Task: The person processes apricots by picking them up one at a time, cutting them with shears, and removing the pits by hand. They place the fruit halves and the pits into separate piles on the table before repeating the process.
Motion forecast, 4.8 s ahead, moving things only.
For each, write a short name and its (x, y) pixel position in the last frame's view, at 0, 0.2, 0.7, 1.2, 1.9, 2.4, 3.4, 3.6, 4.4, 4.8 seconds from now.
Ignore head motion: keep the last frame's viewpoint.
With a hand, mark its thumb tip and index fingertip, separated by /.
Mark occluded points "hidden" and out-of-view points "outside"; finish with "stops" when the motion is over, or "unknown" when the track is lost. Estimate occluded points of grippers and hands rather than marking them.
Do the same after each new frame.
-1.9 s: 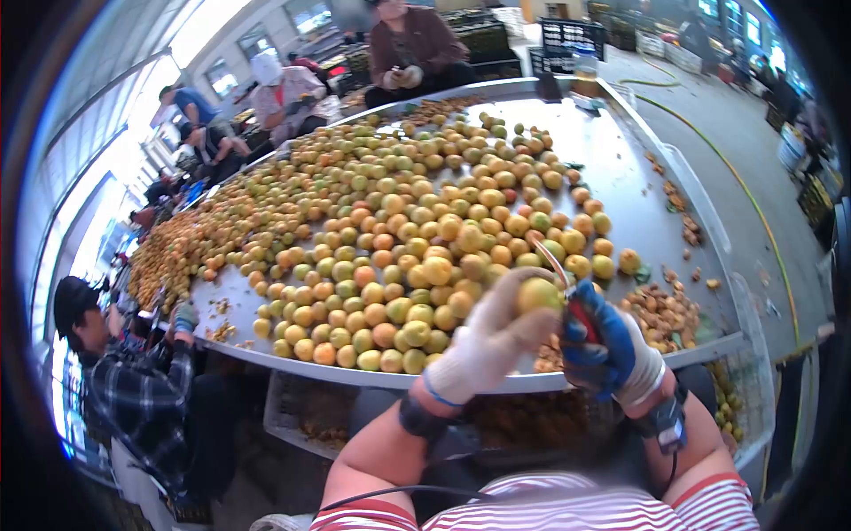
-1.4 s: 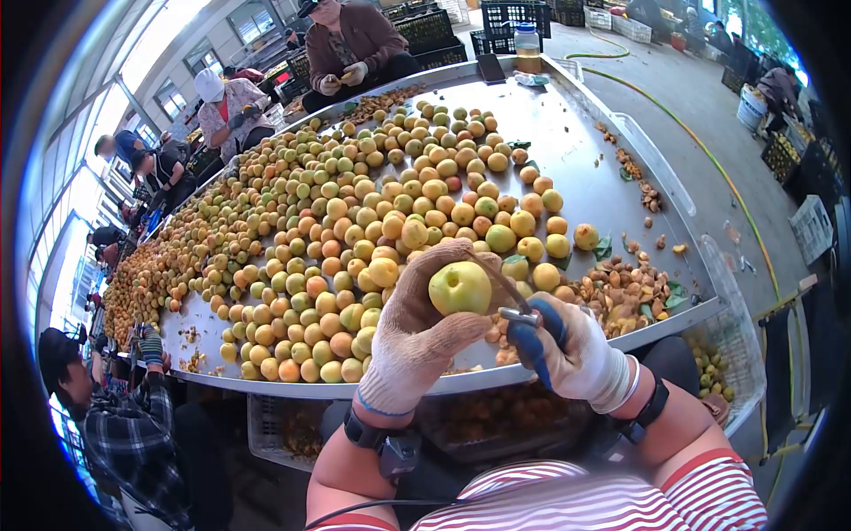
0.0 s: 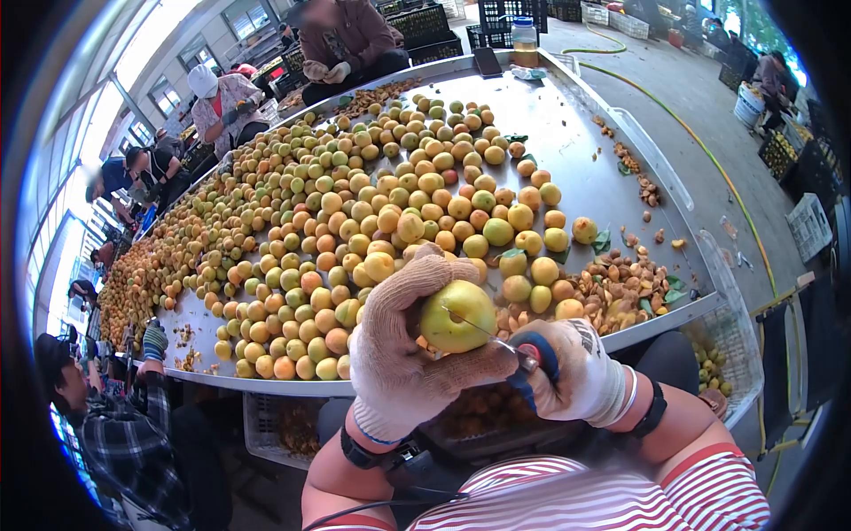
red-handled curved knife: (512, 350) (503, 346) (505, 322) (504, 326) (491, 327) (498, 319) (537, 282) (543, 271) (522, 311) (533, 307)
large yellow-green apricot: (457, 317) (455, 311) (479, 289) (480, 292) (462, 282) (406, 274) hidden hidden hidden hidden
left hand: (515, 382)/(450, 265) (516, 371)/(441, 264) (488, 316)/(470, 242) (488, 305)/(480, 254) (443, 290)/(481, 261) (344, 263)/(420, 250) (485, 295)/(508, 311) (491, 294)/(491, 299) (493, 300)/(520, 313) (491, 311)/(500, 314)
right hand: (508, 370)/(513, 346) (498, 365)/(505, 337) (504, 338)/(503, 325) (496, 344)/(502, 321) (498, 338)/(501, 319) (489, 337)/(492, 325) (510, 297)/(512, 290) (515, 284)/(509, 280) (511, 314)/(513, 297) (516, 315)/(520, 300)

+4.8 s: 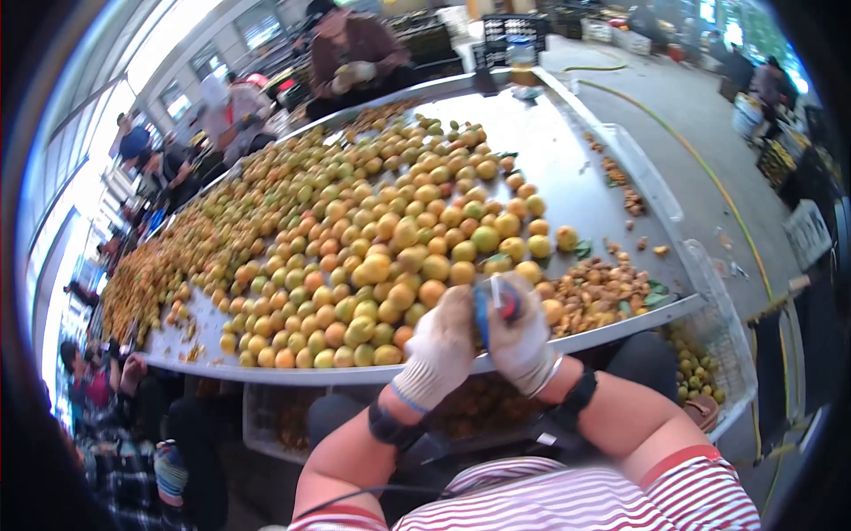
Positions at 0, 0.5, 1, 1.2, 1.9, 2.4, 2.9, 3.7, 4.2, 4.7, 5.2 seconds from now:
red-handled curved knife: (501, 295) (509, 284) (518, 294) (518, 300) (570, 258) (494, 352) (643, 231) (625, 257) (627, 273) (615, 285) (635, 291)
large yellow-green apricot: hidden hidden hidden hidden (447, 345) (421, 326) (449, 337) (489, 353) (492, 344) (493, 346) (493, 351)
pitless apricot half: hidden hidden hidden hidden (532, 328) (493, 393) hidden hidden hidden hidden hidden
left hand: (467, 300)/(477, 305) (500, 293)/(499, 303) (487, 282)/(518, 307) (501, 287)/(527, 313) (415, 295)/(481, 336) (417, 339)/(427, 290) (463, 364)/(469, 303) (498, 370)/(506, 328) (504, 361)/(507, 322) (508, 364)/(508, 322) (509, 375)/(510, 328)
right hand: (486, 302)/(490, 288) (505, 297)/(510, 284) (522, 304)/(530, 290) (523, 313)/(531, 300) (504, 323)/(512, 300) (474, 373)/(472, 373) (591, 222)/(543, 282) (562, 243)/(534, 312) (539, 259)/(529, 313) (531, 278)/(526, 316) (561, 285)/(555, 330)

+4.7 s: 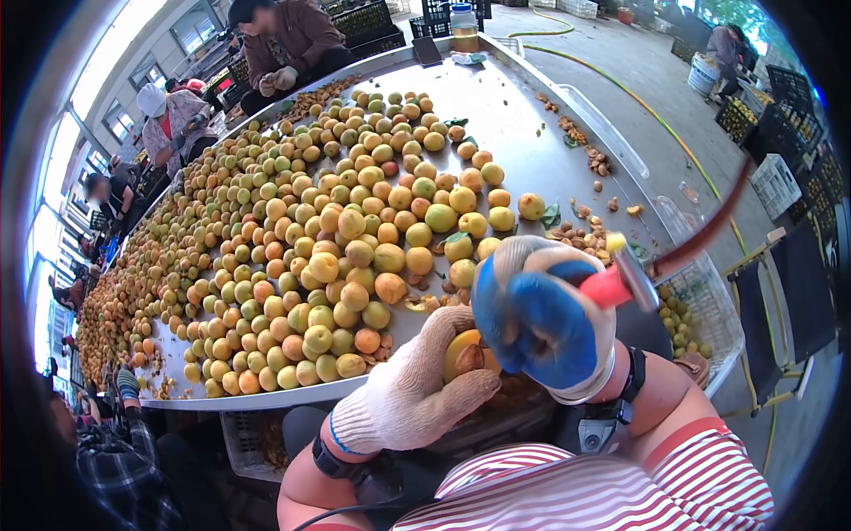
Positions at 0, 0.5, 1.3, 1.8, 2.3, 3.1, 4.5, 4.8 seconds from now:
red-handled curved knife: (632, 279) (671, 294) (590, 224) (560, 198) (552, 217) (499, 286) (490, 232) (480, 240)
large yellow-green apricot: (469, 357) (471, 366) (474, 364) (466, 334) (467, 330) hidden (445, 271) (443, 282)
left hand: (492, 378)/(484, 323) (496, 394)/(487, 333) (488, 380)/(484, 323) (482, 351)/(478, 302) (487, 342)/(480, 308) (477, 339)/(464, 292) (411, 273)/(416, 261) (415, 274)/(430, 263)
right hand: (515, 280)/(512, 330) (569, 297)/(556, 349) (520, 237)/(509, 304) (524, 188)/(524, 252) (504, 206)/(516, 270) (451, 260)/(441, 280) (460, 244)/(455, 235) (448, 258)/(440, 255)

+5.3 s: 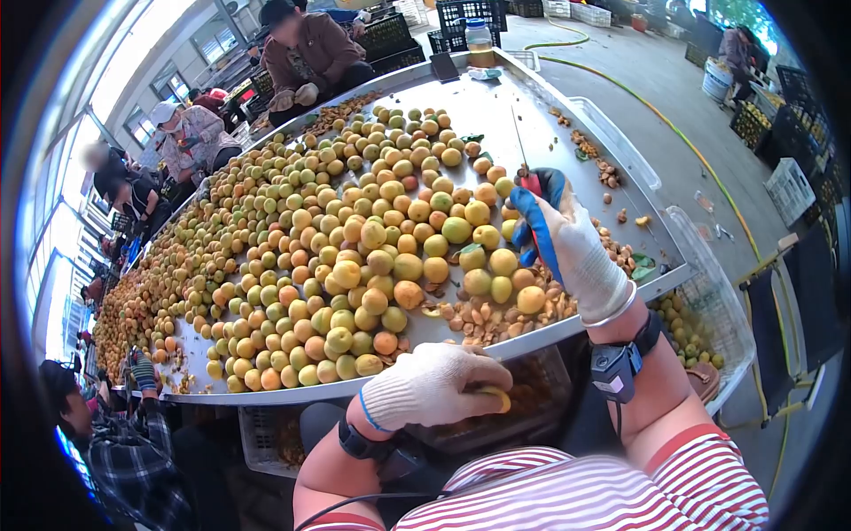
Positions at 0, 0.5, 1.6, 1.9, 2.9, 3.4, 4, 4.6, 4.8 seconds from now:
red-handled curved knife: (527, 175) (556, 148) (541, 156) (557, 151) (547, 159) (541, 167) (591, 133) (610, 127) (620, 124)
blushed yellow apricot: (477, 281) (477, 281) (483, 278) (469, 268) (495, 302) (410, 240) hidden hidden hidden
left hand: (497, 404)/(501, 386) (456, 277)/(455, 257) (487, 294)/(481, 264) (461, 264)/(476, 248) (455, 314)/(510, 249) (334, 250)/(432, 191) (494, 269)/(490, 258) (507, 293)/(489, 277) (500, 298)/(480, 280)
right hand: (518, 187)/(520, 187) (555, 161)/(552, 160) (535, 173)/(528, 163) (551, 163)/(543, 156) (540, 171)/(532, 172) (536, 173)/(529, 172) (583, 141)/(571, 140) (601, 131)/(591, 133) (610, 130)/(596, 135)

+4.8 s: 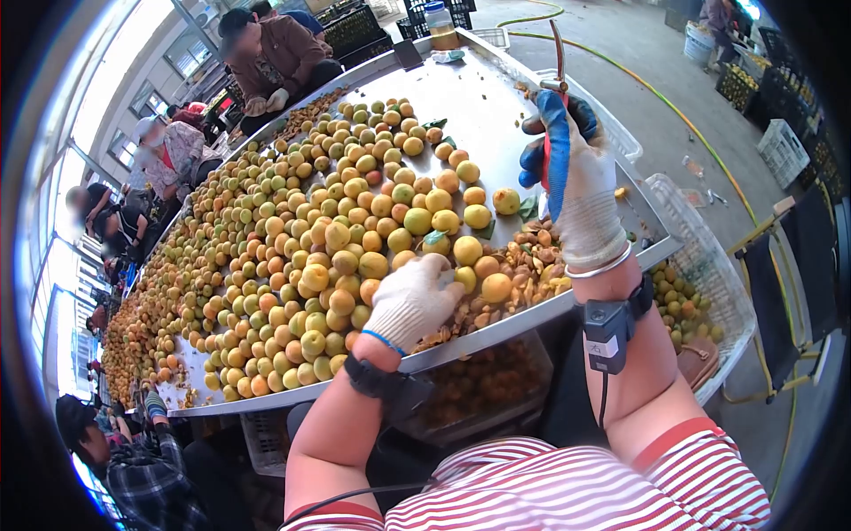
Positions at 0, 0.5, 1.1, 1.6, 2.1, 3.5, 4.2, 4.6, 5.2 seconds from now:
red-handled curved knife: (561, 89) (553, 92) (534, 97) (524, 81) (562, 91) (584, 122) (572, 123) (559, 123) (568, 119)
small yellow apricot: (464, 279) (447, 271) (418, 247) (712, 218) hidden hidden hidden hidden hidden
orange apricot: (496, 288) (496, 288) (496, 288) (496, 288) (496, 288) (496, 287) (360, 244) (402, 276) (351, 276)
left hand: (460, 290)/(440, 272) (455, 281)/(453, 243) (394, 245)/(418, 214) (608, 161)/(597, 107) (460, 269)/(479, 236) (497, 310)/(486, 273) (384, 252)/(366, 224) (366, 275)/(419, 252) (364, 283)/(355, 262)
right hand: (548, 96)/(536, 104) (541, 96)/(533, 106) (522, 101)/(515, 112) (521, 112)/(512, 113) (550, 95)/(538, 102) (577, 132)/(562, 130) (565, 135)/(555, 134) (555, 129)/(544, 133) (561, 130)/(547, 130)

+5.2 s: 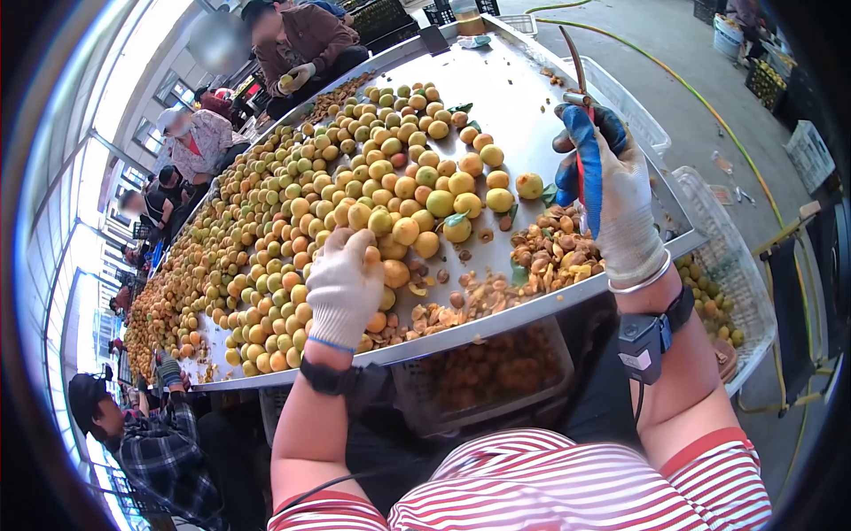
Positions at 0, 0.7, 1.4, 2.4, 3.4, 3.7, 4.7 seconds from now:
red-handled curved knife: (585, 101) (631, 117) (626, 190) stops
heap of apricot pits and scraps: (552, 254) (567, 238) (574, 236) (502, 233) (170, 434) (221, 449) hidden
left hand: (382, 262)/(374, 241) (510, 287)/(494, 254) (490, 280)/(472, 256) (536, 281)/(492, 216) (251, 408)/(205, 364) (275, 430)/(246, 411) (461, 252)/(454, 214)
right hand: (575, 110)/(563, 111) (626, 118)/(618, 121) (629, 200)/(639, 184) (509, 215)/(529, 208) (215, 350)/(228, 340) (240, 422)/(248, 394) (584, 223)/(592, 212)

